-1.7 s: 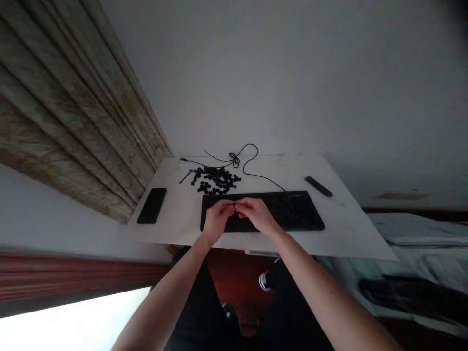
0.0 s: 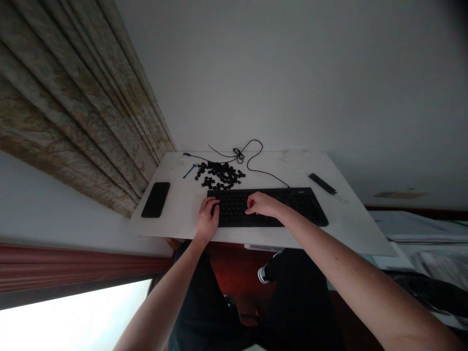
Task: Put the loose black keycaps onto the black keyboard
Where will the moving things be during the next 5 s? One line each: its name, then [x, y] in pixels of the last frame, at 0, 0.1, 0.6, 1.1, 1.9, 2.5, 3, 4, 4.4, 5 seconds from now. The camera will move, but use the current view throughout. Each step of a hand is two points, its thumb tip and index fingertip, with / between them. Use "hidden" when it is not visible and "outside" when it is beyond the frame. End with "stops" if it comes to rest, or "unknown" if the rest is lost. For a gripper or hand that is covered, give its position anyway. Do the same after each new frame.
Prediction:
left hand: [216, 207]/[220, 204] [216, 206]/[220, 203] [216, 207]/[220, 204] [214, 204]/[217, 201] [219, 178]/[221, 176] [225, 179]/[223, 177] [234, 190]/[233, 189] [201, 185]/[200, 183] [202, 192]/[201, 186] [203, 188]/[205, 185]
right hand: [246, 214]/[247, 211] [246, 215]/[246, 212] [246, 213]/[247, 214] [249, 185]/[249, 186] [251, 185]/[251, 186] [250, 184]/[251, 185] [250, 184]/[251, 186] [248, 183]/[252, 185] [247, 179]/[249, 183] [219, 186]/[217, 184]

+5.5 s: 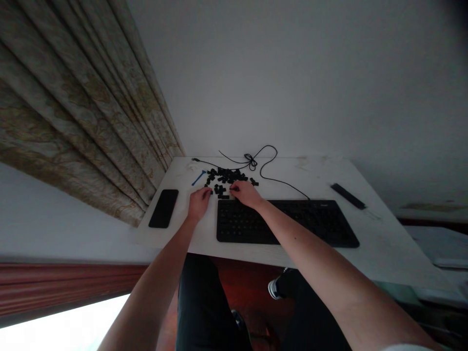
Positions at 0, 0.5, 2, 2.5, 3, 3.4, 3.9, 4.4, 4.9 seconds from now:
black keycap: hidden hidden hidden [238, 192] [239, 191] [239, 189] [239, 203] [327, 225] [351, 211]
left hand: [209, 192]/[213, 191] [212, 195]/[214, 190] [213, 198]/[214, 191] [213, 196]/[215, 192] [214, 196]/[217, 190] [212, 195]/[215, 186] [236, 208]/[239, 200] [268, 232]/[270, 224] [249, 247]/[247, 226]
right hand: [231, 192]/[229, 192] [233, 193]/[228, 189] [236, 194]/[230, 189] [239, 193]/[236, 193] [237, 196]/[236, 194] [237, 191]/[234, 191] [240, 208]/[236, 202] [323, 227]/[321, 222] [345, 212]/[347, 210]

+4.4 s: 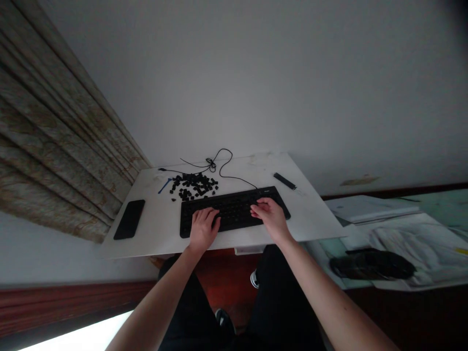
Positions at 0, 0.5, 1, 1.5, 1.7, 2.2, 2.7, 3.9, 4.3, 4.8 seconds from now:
black keycap: [256, 204] [280, 192] [278, 193] stops
left hand: [218, 219]/[220, 213] [206, 236]/[203, 219] stops
right hand: [252, 206]/[254, 203] [276, 193]/[278, 192] [275, 194]/[276, 193] [276, 194]/[273, 193] [280, 197]/[272, 194] [283, 198]/[272, 194] [278, 196]/[272, 194] [275, 193]/[275, 193] stops

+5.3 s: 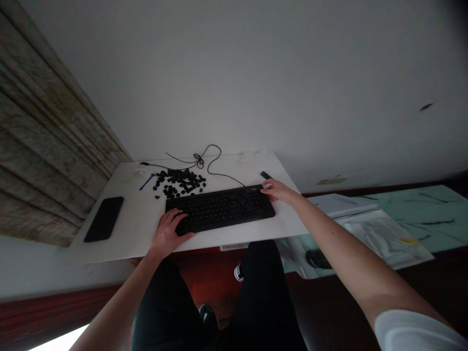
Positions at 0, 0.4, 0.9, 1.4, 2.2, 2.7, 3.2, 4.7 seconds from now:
black keycap: hidden hidden hidden [199, 185] [197, 183] [205, 193] [229, 199] [257, 192]
left hand: [191, 232]/[187, 216] [191, 232]/[187, 217] [164, 213]/[166, 207] [157, 209]/[161, 206] [159, 209]/[161, 206] [158, 210]/[161, 206] [190, 231]/[187, 214] [193, 232]/[189, 215]
right hand: [260, 192]/[261, 187] [265, 187]/[262, 192] [258, 190]/[257, 189] [198, 192]/[200, 186] [195, 184]/[196, 185] [205, 196]/[203, 191] [228, 200]/[228, 198] [255, 194]/[256, 189]

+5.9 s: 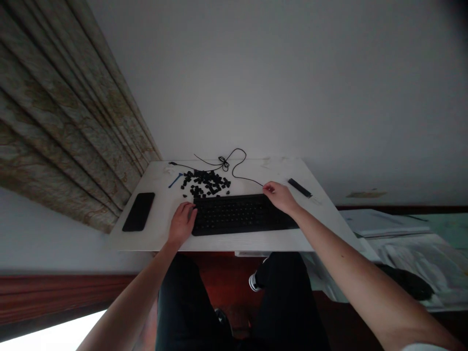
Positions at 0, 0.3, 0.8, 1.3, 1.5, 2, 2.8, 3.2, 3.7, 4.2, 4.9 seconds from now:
black keycap: hidden hidden [226, 182] [226, 183] [227, 184] [235, 178] [250, 205] [244, 211] stops
right hand: [264, 191]/[262, 192] [231, 188]/[231, 184] [225, 188]/[224, 182] [227, 186]/[225, 184] [226, 187]/[226, 186] [232, 178]/[234, 178] [249, 209]/[248, 209] [243, 214]/[242, 216] stops

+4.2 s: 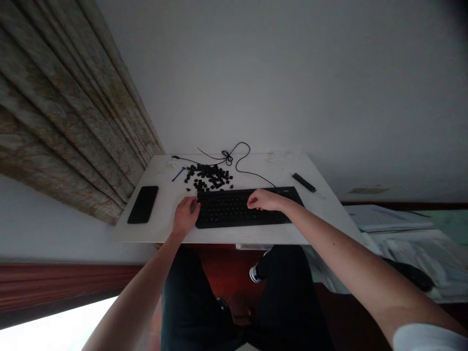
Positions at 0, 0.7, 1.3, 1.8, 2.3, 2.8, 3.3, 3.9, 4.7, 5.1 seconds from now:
black keycap: hidden hidden hidden hidden [216, 187] [224, 205] [226, 210] stops
left hand: [198, 205]/[199, 201] [199, 205]/[199, 202] [197, 197]/[199, 193] [204, 187]/[206, 187] [214, 189]/[217, 188] [219, 210]/[223, 203] [202, 214]/[209, 206] stops
right hand: [247, 209]/[247, 210] [247, 209]/[247, 210] [245, 202]/[244, 204] [233, 183]/[234, 184] [228, 183]/[227, 185] [223, 209]/[223, 209] [226, 214]/[224, 214] stops

